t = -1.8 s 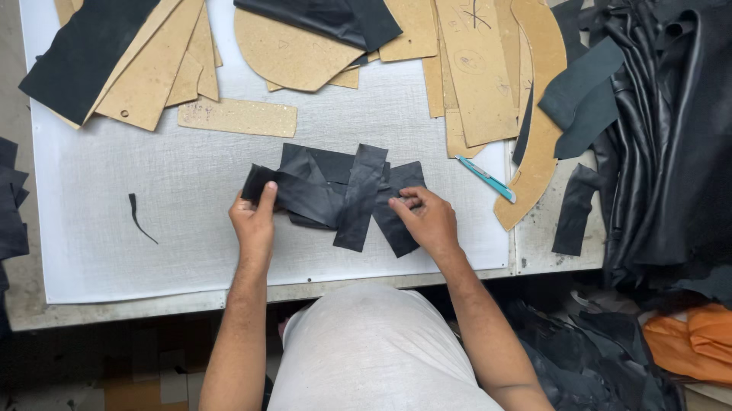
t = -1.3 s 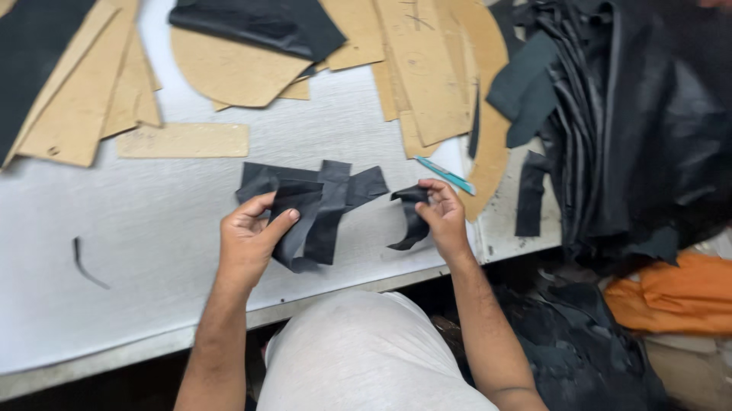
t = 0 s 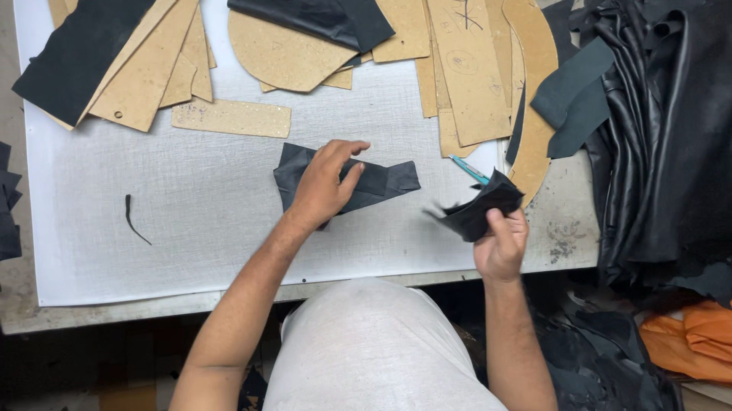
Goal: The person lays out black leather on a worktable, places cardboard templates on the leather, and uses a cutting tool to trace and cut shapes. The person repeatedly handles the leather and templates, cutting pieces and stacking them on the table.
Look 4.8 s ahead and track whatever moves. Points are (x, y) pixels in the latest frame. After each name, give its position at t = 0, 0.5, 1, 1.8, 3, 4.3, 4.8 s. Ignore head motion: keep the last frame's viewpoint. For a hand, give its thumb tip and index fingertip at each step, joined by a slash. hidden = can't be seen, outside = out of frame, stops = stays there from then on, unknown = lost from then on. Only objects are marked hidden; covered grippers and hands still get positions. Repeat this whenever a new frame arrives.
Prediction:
bunch of black leather strips: (480, 208) (469, 211) (450, 207) (479, 216) (334, 206) hidden hidden
thin black leather scrap: (133, 221) (133, 221) (133, 221) (133, 221) (133, 221) (352, 259) hidden
left hand: (365, 173)/(367, 148) (315, 126)/(323, 125) (367, 206)/(369, 173) (386, 192)/(366, 180) (311, 208)/(312, 199) (230, 323)/(242, 328) (272, 299)/(270, 305)
right hand: (488, 211)/(490, 195) (473, 212)/(475, 197) (457, 204)/(462, 190) (483, 216)/(493, 198) (346, 202)/(341, 188) (331, 293)/(334, 272) (345, 324)/(342, 336)

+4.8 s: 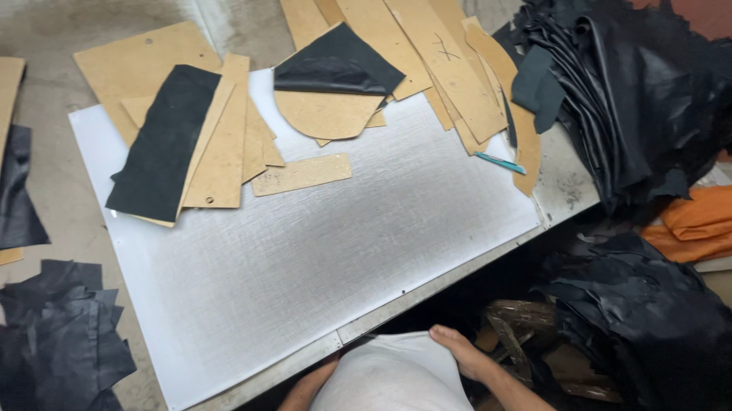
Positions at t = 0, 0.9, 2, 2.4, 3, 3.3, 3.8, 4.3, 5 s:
teal craft knife: (501, 163) (491, 160) (548, 171) (574, 167) stops
small rectangular cardboard template: (302, 175) (302, 175) (536, 167) stops
ragged black leather hide: hidden hidden hidden (678, 324) (672, 326) (717, 320) (379, 207) (351, 222) (401, 245)
left hand: (350, 339)/(345, 347) (313, 275)/(311, 268) (484, 179)/(474, 146) (426, 270)/(426, 242) (415, 295)/(423, 271) (429, 294)/(436, 261) (334, 202)/(302, 164) (398, 279)/(371, 283) (368, 307)/(371, 296)
right hand: (428, 330)/(430, 343) (503, 176)/(499, 161) (545, 171)/(551, 160) (475, 203)/(502, 175) (661, 367)/(675, 361) (680, 303)/(672, 317) (453, 166)/(461, 137) (440, 235)/(433, 223) (388, 234)/(374, 217)

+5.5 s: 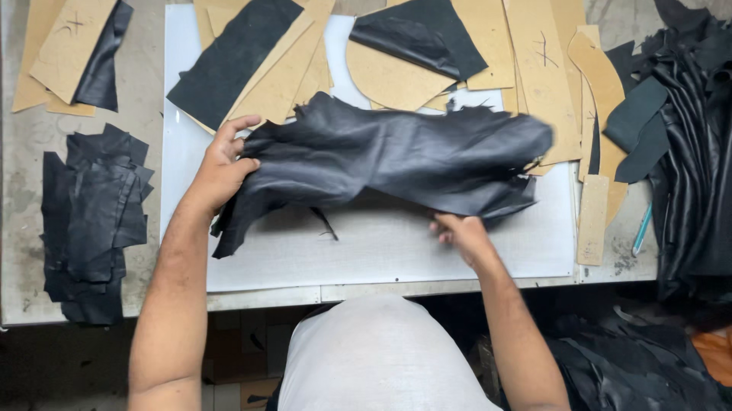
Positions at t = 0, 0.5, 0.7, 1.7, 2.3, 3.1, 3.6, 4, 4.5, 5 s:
ragged black leather hide: (377, 154) (364, 167) (358, 166) (363, 176) (365, 174) (373, 201) (366, 204) (361, 205) stops
left hand: (259, 165)/(259, 121) (219, 222)/(210, 227) (197, 212)/(203, 211) (256, 248)/(258, 242) (219, 209)/(197, 211) (360, 238)/(374, 224) (469, 228)/(448, 183) (415, 210)/(416, 175) (422, 212)/(432, 188) (454, 257)/(452, 192)
right hand: (438, 214)/(432, 214) (494, 235)/(524, 223) (486, 238)/(509, 221) (319, 197)/(316, 165) (296, 251)/(294, 211) (480, 238)/(486, 241) (491, 245)/(501, 239) (487, 253)/(498, 251) (477, 298)/(473, 291) (464, 309)/(468, 312)

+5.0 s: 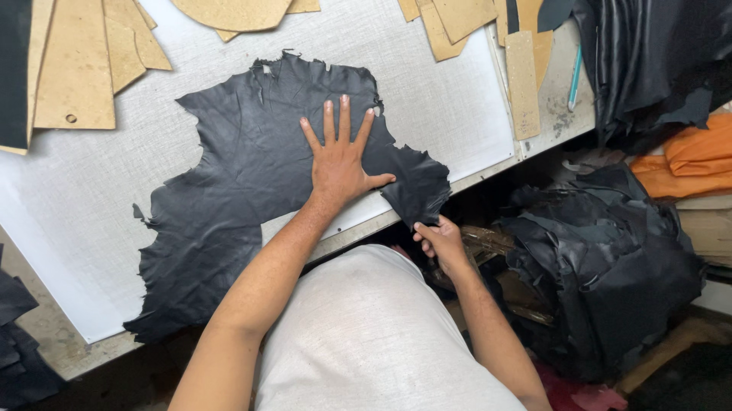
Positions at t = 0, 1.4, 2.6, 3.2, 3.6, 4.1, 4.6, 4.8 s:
teal craft knife: (575, 78) (574, 66) (449, 126) (450, 124) (448, 123) (401, 171) (405, 176) (384, 167)
ragged black leather hide: (274, 160) (280, 156) (292, 154) stops
rounded cardboard template with folded black leather: (232, 11) (232, 11) outside outside stops
square cardboard template: hidden hidden outside outside outside (323, 144) stops
left hand: (393, 181)/(367, 110) (251, 140)/(218, 107) outside outside outside (299, 187)/(275, 156) (309, 210)/(298, 180) (259, 141)/(247, 121)
right hand: (423, 222)/(427, 223) (560, 69)/(567, 56) (450, 105)/(455, 91) (453, 101)/(457, 89) (445, 102)/(452, 87) (382, 173)/(383, 155) (388, 173)/(388, 159) (368, 165)/(366, 146)

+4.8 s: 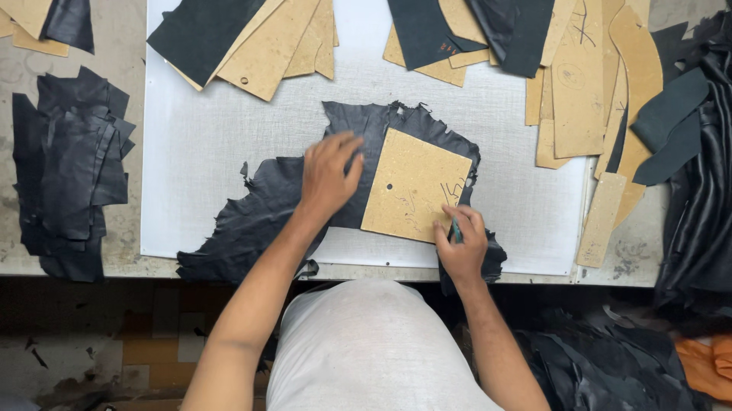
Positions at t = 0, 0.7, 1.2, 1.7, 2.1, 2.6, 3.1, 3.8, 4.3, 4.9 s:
teal craft knife: (455, 229) (392, 181) (465, 218) (469, 221) (465, 177) (377, 162) (421, 45) (425, 117) (419, 222) (475, 242)
square cardboard template: (416, 186) (415, 184) (408, 182) (412, 184) (410, 182) (425, 166) (411, 182) (406, 185) (418, 181) (412, 186)
left hand: (361, 159)/(360, 141) (375, 107)/(361, 104) (356, 219)/(356, 201) (357, 231)/(363, 222) (417, 233)/(418, 208) (446, 225)/(433, 201) (443, 225)/(431, 187) (423, 212)/(399, 146) (394, 186)/(401, 145) (396, 186)/(416, 152)
right hand: (436, 221)/(444, 204) (365, 201)/(384, 157) (442, 211)/(450, 197) (446, 218)/(450, 207) (462, 186)/(458, 170) (376, 215)/(365, 221) (415, 94)/(392, 95) (422, 142)/(412, 134) (428, 224)/(421, 211) (465, 246)/(454, 238)

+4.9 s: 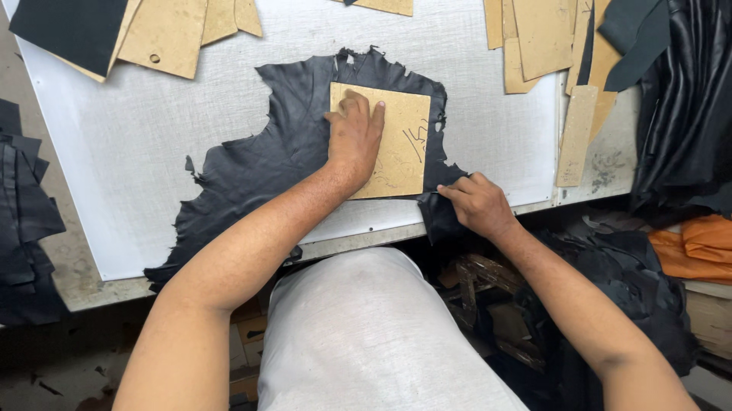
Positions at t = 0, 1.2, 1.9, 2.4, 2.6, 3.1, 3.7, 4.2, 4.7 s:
teal craft knife: (455, 187) (426, 223) (464, 186) (436, 142) (438, 151) (454, 168) (451, 168) (463, 163) (460, 166)
square cardboard template: (380, 142) (375, 143) (371, 130) outside outside outside outside hidden hidden
dark leather panel with red stamp: outside outside outside outside outside outside (399, 138) (414, 149) outside
square black leather piece: hidden hidden (377, 184) (370, 144) (380, 145) (396, 149) (405, 193) (404, 172) hidden
left hand: (363, 145)/(377, 103) (389, 177)/(397, 99) (361, 115)/(343, 76) outside outside outside (390, 182)/(381, 141) (386, 127)/(385, 98) outside
right hand: (446, 194)/(433, 188) (427, 227)/(432, 208) (448, 176)/(446, 176) (405, 152)/(425, 145) (416, 149)/(427, 154) (431, 160)/(436, 153) (426, 160)/(429, 156) (438, 153)/(441, 144) (443, 162)/(442, 153)

